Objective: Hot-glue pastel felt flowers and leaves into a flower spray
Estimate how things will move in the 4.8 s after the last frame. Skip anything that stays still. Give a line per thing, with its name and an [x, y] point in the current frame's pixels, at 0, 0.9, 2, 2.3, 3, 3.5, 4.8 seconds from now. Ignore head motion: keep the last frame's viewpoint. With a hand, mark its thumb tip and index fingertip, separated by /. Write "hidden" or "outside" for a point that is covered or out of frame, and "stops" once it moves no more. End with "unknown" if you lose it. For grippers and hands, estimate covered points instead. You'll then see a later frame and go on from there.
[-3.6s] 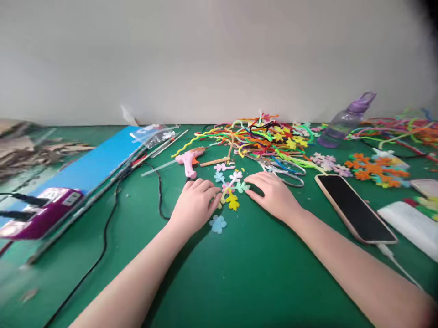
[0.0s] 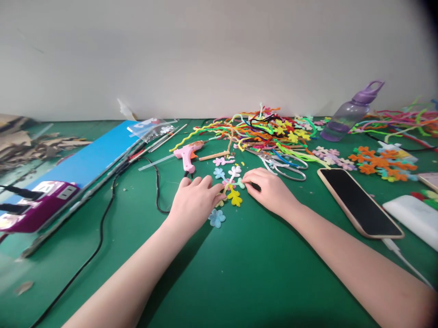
left hand: [224, 195]/[221, 189] [222, 193]/[221, 189] [221, 193]/[221, 190] [221, 192]/[221, 190] [223, 193]/[225, 190] [215, 183]/[213, 192] [225, 192]/[226, 194]
right hand: [249, 184]/[242, 185] [240, 185]/[238, 184] [242, 184]/[240, 186] [241, 184]/[239, 187] [242, 187]/[238, 186] [249, 179]/[246, 179] [246, 184]/[245, 187]

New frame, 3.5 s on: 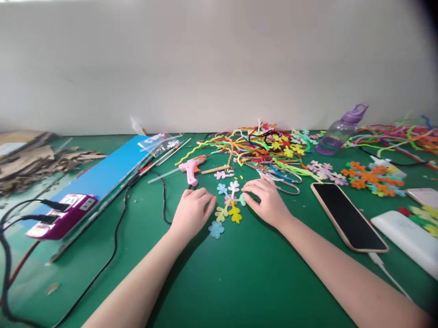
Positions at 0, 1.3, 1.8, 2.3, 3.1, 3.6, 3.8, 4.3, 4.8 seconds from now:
left hand: [215, 198]/[213, 205] [224, 207]/[225, 208] [225, 208]/[225, 209] [225, 207]/[225, 209] [215, 197]/[222, 187] [215, 200]/[226, 193] stops
right hand: [246, 194]/[243, 194] [243, 199]/[242, 201] [240, 199]/[240, 203] [239, 199]/[230, 190] [240, 198]/[233, 191] [239, 199]/[231, 195] stops

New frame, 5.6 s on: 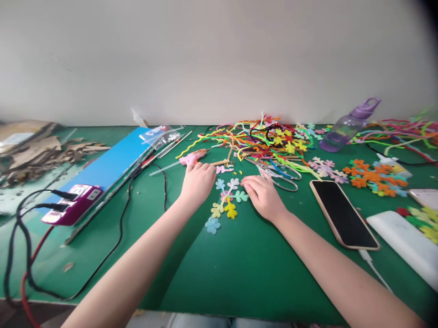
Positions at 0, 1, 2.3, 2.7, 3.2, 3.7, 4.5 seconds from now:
pale pink felt leaf sprig: [221, 169] [220, 184] [225, 202] [226, 204] [210, 185] [212, 190] [216, 196]
left hand: [215, 174]/[215, 173] [211, 185]/[212, 185] [216, 206]/[217, 209] [219, 214]/[225, 212] [203, 191]/[206, 192] [209, 191]/[212, 186] [211, 195]/[215, 192]
right hand: [247, 185]/[242, 188] [249, 184]/[244, 189] [262, 179]/[252, 175] [233, 212]/[228, 211] [264, 175]/[265, 162] [254, 182]/[254, 183] [252, 185]/[251, 187]

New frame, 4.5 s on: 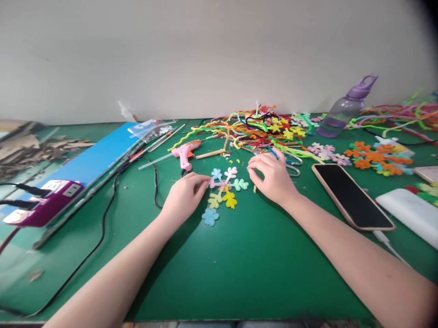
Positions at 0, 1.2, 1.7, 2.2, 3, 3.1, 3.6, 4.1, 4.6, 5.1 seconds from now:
left hand: [207, 182]/[212, 180] [211, 188]/[216, 188] [208, 188]/[213, 189] [210, 189]/[216, 190] [212, 189]/[215, 190] [213, 189]/[216, 190] [213, 188]/[217, 189] [214, 188]/[220, 186] stops
right hand: [251, 169]/[251, 172] [241, 189]/[238, 190] [240, 189]/[237, 189] [240, 190]/[236, 189] [240, 188]/[236, 186] [240, 189]/[236, 187] [240, 186]/[237, 186] [241, 184]/[239, 186] [241, 185]/[239, 187] [244, 183]/[237, 182]

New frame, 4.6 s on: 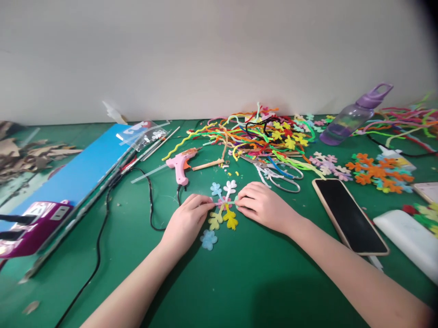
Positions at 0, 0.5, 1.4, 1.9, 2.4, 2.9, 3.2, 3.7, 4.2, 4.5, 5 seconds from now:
pale pink felt leaf sprig: [217, 203] [217, 205] [217, 205] [215, 205] [216, 206] [216, 205] [217, 206] [206, 204] stops
left hand: [209, 208]/[218, 207] [209, 210]/[218, 206] [212, 211]/[219, 208] [210, 212]/[217, 208] [210, 211]/[217, 207] [214, 212]/[218, 208] [218, 215]/[219, 207] [223, 226]/[230, 217] [226, 231]/[232, 221] stops

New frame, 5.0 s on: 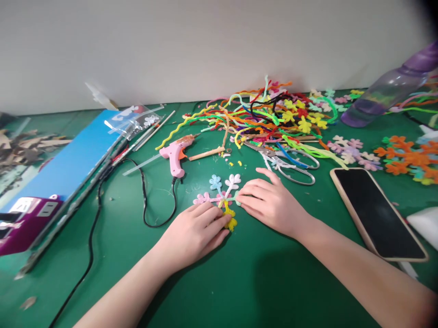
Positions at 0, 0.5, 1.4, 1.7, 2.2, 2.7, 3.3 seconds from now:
pink hot glue gun: [174, 152] [174, 152] [174, 152] [173, 152] [170, 150] [169, 155] [153, 180]
left hand: [225, 231]/[233, 219] [225, 231]/[232, 220] [168, 170]/[169, 175] [182, 166]/[173, 178] [177, 169]/[171, 181] [178, 187]/[168, 200] [150, 215]/[167, 215]
right hand: [245, 202]/[239, 203] [243, 208]/[240, 205] [253, 190]/[248, 190] [250, 194]/[245, 190] [259, 188]/[251, 185] [165, 230]/[175, 212] [154, 243]/[154, 252]

